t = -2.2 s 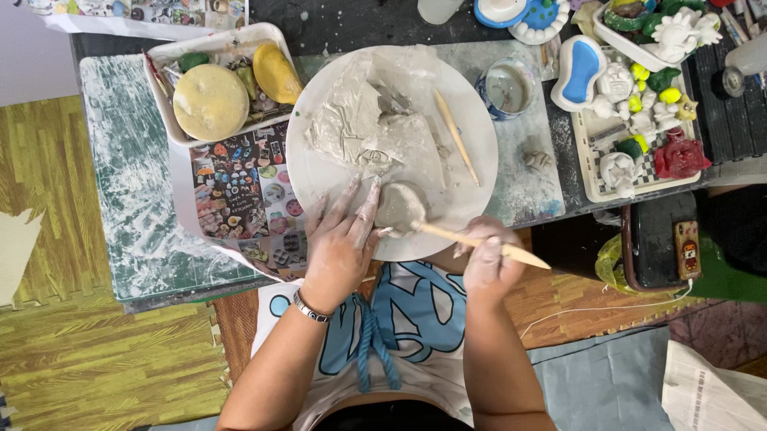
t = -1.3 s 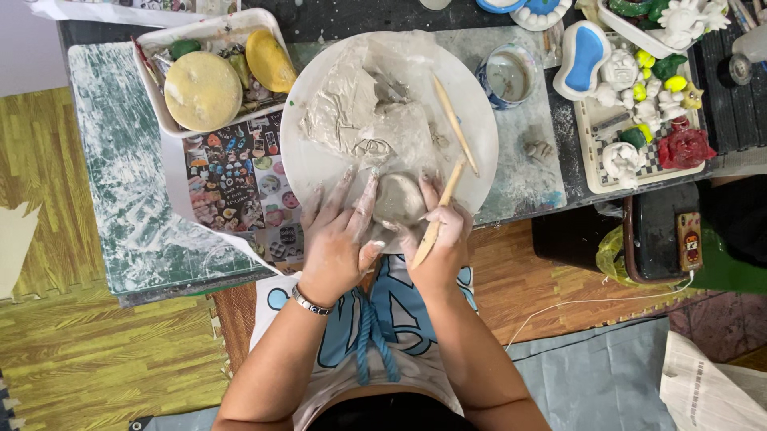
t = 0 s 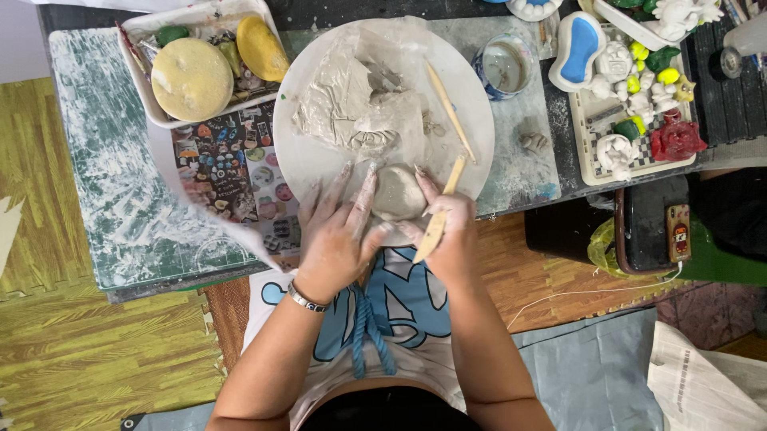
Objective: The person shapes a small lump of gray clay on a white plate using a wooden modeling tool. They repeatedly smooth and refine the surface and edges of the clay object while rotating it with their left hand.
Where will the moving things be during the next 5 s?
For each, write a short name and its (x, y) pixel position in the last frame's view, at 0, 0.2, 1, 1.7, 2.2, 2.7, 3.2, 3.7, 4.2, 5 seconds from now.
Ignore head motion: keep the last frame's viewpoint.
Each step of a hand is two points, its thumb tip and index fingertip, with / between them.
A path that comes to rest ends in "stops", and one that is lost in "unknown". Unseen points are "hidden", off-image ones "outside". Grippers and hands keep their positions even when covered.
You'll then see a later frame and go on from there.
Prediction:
wooden modeling tool with flat blade: (441, 210) (440, 207) (425, 202) (435, 218) (504, 212) (468, 193) (467, 197) (469, 201) (492, 203) (419, 223)
small gray clay dish: (398, 192) (396, 193) (385, 202) (386, 194) (388, 200) (385, 205) (382, 207) (378, 207) (381, 201) (381, 197)
right hand: (398, 222)/(437, 204) (405, 217)/(429, 199) (391, 218)/(409, 179) (399, 232)/(424, 200) (498, 241)/(479, 211) (469, 179)/(450, 189) (461, 192)/(451, 192) (468, 202)/(457, 192) (510, 196)/(487, 196) (398, 228)/(407, 204)

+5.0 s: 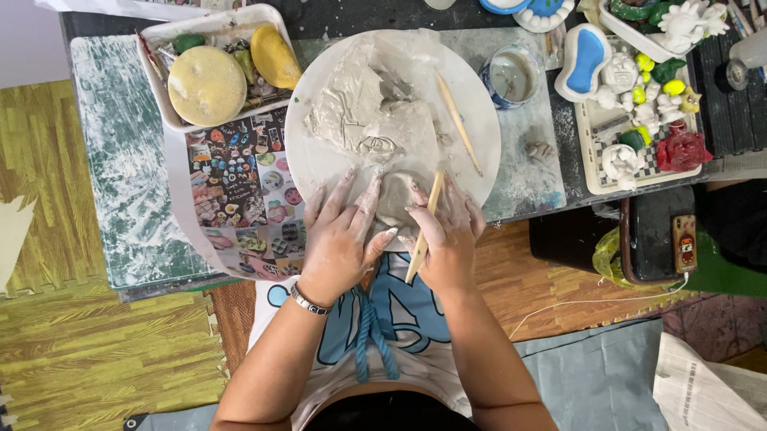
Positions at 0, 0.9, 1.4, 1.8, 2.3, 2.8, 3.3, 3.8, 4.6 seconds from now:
wooden modeling tool with flat blade: (424, 226) (453, 227) (467, 228) (457, 240) (444, 240) (463, 234) (425, 233) (432, 237) (428, 227)
small gray clay dish: (399, 198) (417, 212) (381, 218) (381, 218) (367, 217) (398, 229) (386, 208) (387, 215) (392, 216)
round white plate: (393, 140) (393, 140) (394, 146) (388, 156) (388, 140) stops
left hand: (393, 233)/(373, 180) (386, 235)/(376, 185) (380, 240)/(369, 182) (352, 217)/(323, 167) (399, 223)/(351, 154) (396, 270)/(375, 179) (374, 234)/(350, 187) (387, 200)/(375, 177) (347, 200)/(356, 175)
right hand: (403, 232)/(412, 208) (398, 233)/(445, 221) (422, 230)/(459, 225) (410, 246)/(447, 233) (411, 253)/(435, 234) (431, 241)/(454, 229) (390, 232)/(415, 228) (402, 232)/(426, 228) (393, 223)/(420, 222)

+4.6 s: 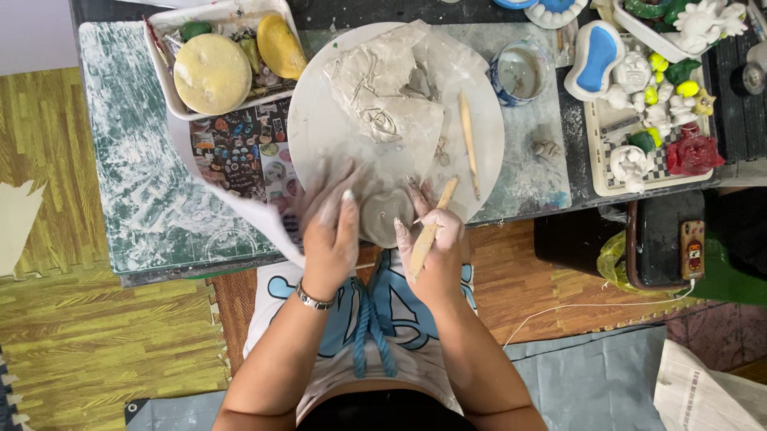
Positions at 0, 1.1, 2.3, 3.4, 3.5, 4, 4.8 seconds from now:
wooden modeling tool with flat blade: (433, 226) (413, 224) outside (468, 241) (482, 239) (479, 251) (487, 247)
small gray clay dish: (387, 215) (357, 236) (375, 237) (411, 227) (405, 225) (406, 221) (414, 220)
left hand: (352, 197)/(362, 172) (363, 198)/(356, 179) (381, 222)/(374, 194) (424, 265)/(386, 194) stops
right hand: (397, 222)/(425, 221) (386, 214)/(404, 217) outside (478, 230)/(489, 216) (490, 229)/(502, 216) (487, 243)/(501, 227) (494, 246)/(508, 227)

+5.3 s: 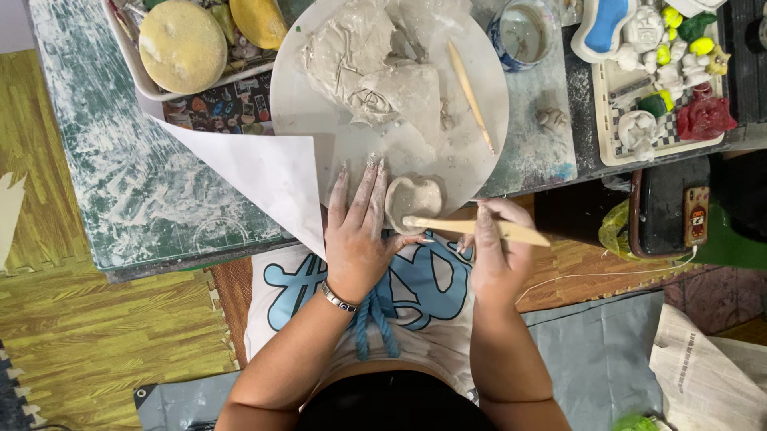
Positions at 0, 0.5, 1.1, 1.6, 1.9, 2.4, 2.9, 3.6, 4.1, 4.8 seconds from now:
wooden modeling tool with flat blade: (476, 229) (497, 229) (493, 229) (501, 243) (500, 237) (493, 232) (502, 249) (476, 258) stops
right hand: (487, 218)/(493, 204) (508, 222)/(524, 207) (506, 226)/(516, 209) (509, 240)/(527, 222) (506, 229)/(522, 211) (498, 223)/(515, 201) (495, 250)/(509, 235) (473, 277)/(474, 261) (463, 275)/(468, 263) (463, 269)/(469, 261)

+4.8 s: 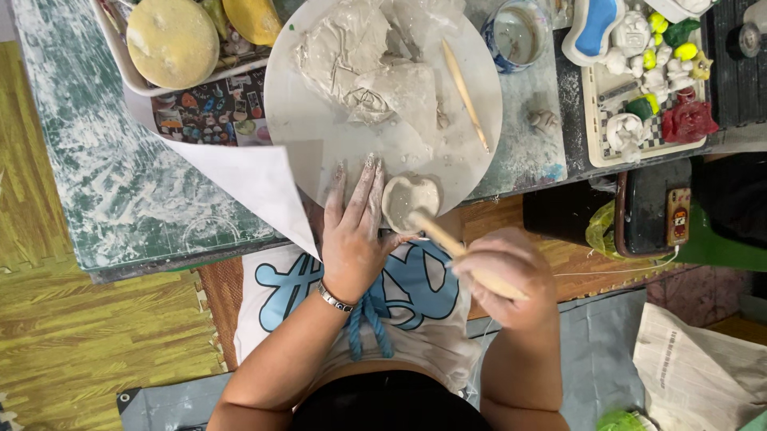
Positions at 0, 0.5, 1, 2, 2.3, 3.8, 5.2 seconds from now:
wooden modeling tool with flat blade: (467, 256) (460, 266) (467, 263) (466, 216) (472, 207) (425, 245) (447, 186)
small gray clay dish: (410, 204) (412, 203) (411, 204) (408, 202) (407, 203) (405, 205) (393, 204)
left hand: (414, 239)/(376, 170) (408, 242)/(381, 174) (412, 237)/(381, 171) (407, 242)/(378, 171) (410, 241)/(378, 170) (409, 239)/(377, 175) (368, 211)/(357, 163)
right hand: (459, 268)/(465, 260) (456, 275)/(457, 271) (460, 274)/(465, 265) (479, 206)/(475, 205) (481, 206)/(475, 203) (433, 263)/(434, 252) (387, 251)/(431, 210)

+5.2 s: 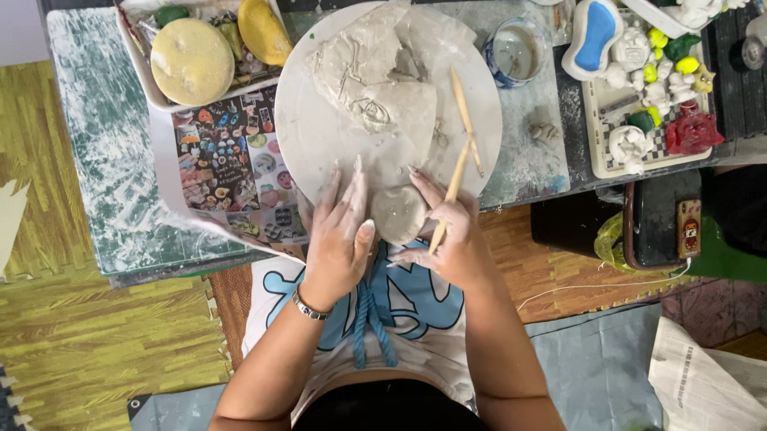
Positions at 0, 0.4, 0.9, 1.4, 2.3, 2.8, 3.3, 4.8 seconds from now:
wooden modeling tool with flat blade: (451, 195) (438, 192) (449, 202) (459, 192) (467, 219) (482, 203) (483, 192) (490, 186)
small gray clay dish: (398, 213) (393, 212) (396, 212) (399, 213) (410, 211) (427, 203) stops
left hand: (373, 220)/(363, 174) (373, 213)/(374, 177) (379, 225)/(371, 183) (379, 226)/(372, 186) (382, 236)/(379, 192) (414, 258)/(406, 190) (416, 243)/(429, 165) (417, 236)/(427, 166)
right hand: (392, 259)/(435, 219) (387, 251)/(421, 217) (398, 233)/(435, 216) (418, 213)/(444, 208) (391, 242)/(442, 233) (431, 235)/(468, 214) (424, 232)/(458, 194) (457, 198)/(480, 195)

